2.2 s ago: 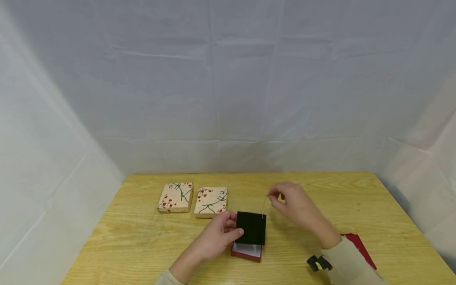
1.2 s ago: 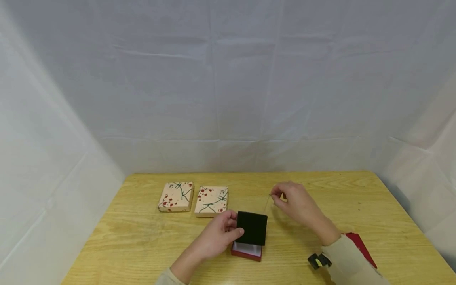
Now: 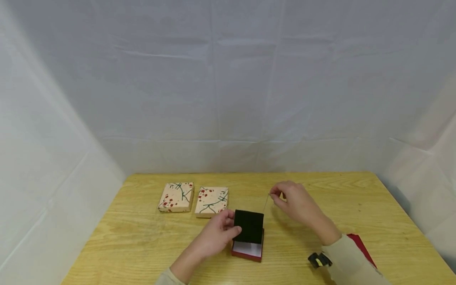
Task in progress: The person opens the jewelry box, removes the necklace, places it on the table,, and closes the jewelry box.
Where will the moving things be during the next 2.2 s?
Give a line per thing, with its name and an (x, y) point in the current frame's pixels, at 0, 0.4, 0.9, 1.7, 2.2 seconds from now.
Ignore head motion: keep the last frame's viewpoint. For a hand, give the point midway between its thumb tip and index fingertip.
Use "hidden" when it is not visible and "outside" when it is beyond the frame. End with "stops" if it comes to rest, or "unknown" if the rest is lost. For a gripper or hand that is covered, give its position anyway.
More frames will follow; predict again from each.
thin chain necklace: (266, 204) (266, 203) (270, 205) (284, 194) (281, 188)
right hand: (263, 195) (264, 191) (267, 187) (278, 177) (278, 168)

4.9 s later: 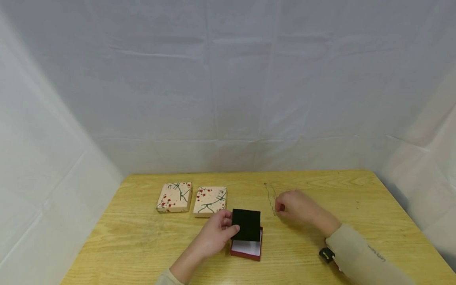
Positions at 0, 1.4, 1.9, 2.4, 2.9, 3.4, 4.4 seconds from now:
black foam insert: (247, 225) (247, 225) (245, 222) (247, 222) (252, 224) (257, 230) (256, 238)
left hand: (231, 220) (231, 219) (231, 217) (232, 216) (232, 216) (235, 227) (235, 234)
right hand: (270, 210) (266, 211) (253, 218) (246, 222) (251, 223) (255, 229) (253, 234)

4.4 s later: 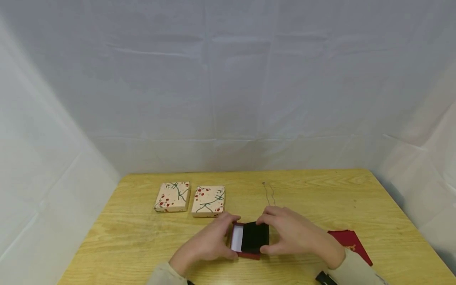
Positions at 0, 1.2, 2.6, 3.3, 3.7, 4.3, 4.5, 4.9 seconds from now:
black foam insert: (255, 237) (246, 239) stops
right hand: (251, 234) (246, 241) (245, 244) (246, 249) (247, 252) (253, 243) (266, 238) (292, 235)

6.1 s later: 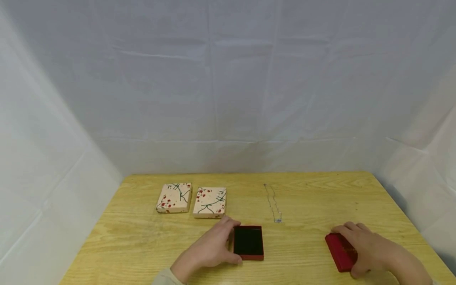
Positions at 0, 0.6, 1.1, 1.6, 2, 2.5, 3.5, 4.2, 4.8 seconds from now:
red jewelry box base: (249, 244) (249, 244) (249, 244) (249, 244) (249, 244) (245, 250) (246, 258) stops
red jewelry box lid with gold lettering: (343, 252) (337, 248) (321, 236) (299, 228) (280, 230) (260, 236) (249, 240) stops
right hand: (330, 247) (327, 244) (309, 234) (287, 224) (271, 225) (253, 231) (241, 235) stops

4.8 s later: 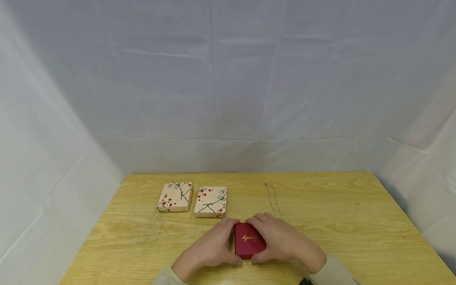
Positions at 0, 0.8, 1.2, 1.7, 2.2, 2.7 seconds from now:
red jewelry box lid with gold lettering: (251, 240) (250, 239) (250, 238) (254, 226) (254, 210) (251, 201)
left hand: (236, 237) (236, 237) (235, 235) (232, 226) (228, 222) (222, 221)
right hand: (241, 237) (245, 237) (245, 236) (249, 223) (249, 207) (246, 199)

